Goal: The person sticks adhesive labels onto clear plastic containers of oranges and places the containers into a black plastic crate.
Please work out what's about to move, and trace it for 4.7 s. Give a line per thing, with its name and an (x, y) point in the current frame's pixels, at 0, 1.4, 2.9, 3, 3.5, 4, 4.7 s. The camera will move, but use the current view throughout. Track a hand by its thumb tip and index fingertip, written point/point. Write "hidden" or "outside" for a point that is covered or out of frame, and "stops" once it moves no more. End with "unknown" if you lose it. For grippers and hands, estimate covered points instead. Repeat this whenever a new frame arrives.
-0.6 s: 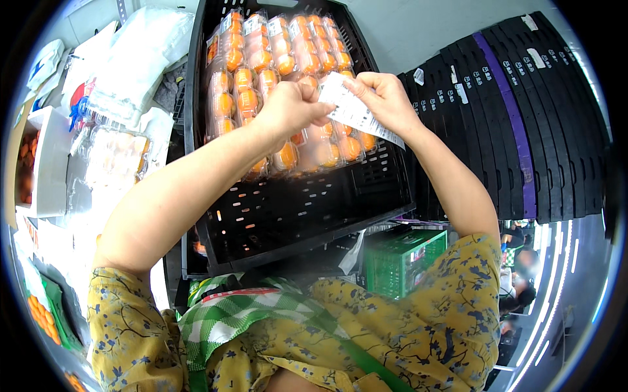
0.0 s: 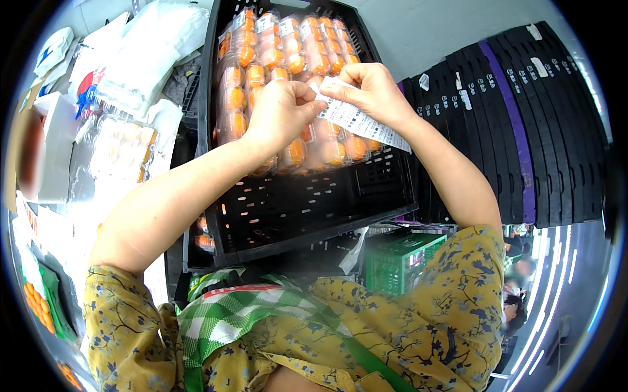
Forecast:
strip of white printed labels: (361, 120) (314, 91) (362, 102) (367, 110) (356, 134) (352, 131) (336, 92)
left hand: (319, 106)/(312, 105) (306, 157)/(314, 125) (320, 68)/(327, 94) (328, 98)/(328, 112) (321, 130)/(317, 134) (311, 118)/(304, 123) (272, 170)/(266, 131)
right hand: (327, 90)/(339, 95) (287, 91)/(295, 76) (357, 82)/(364, 95) (354, 92)/(364, 104) (320, 109)/(319, 106) (317, 100)/(324, 106) (294, 73)/(305, 73)

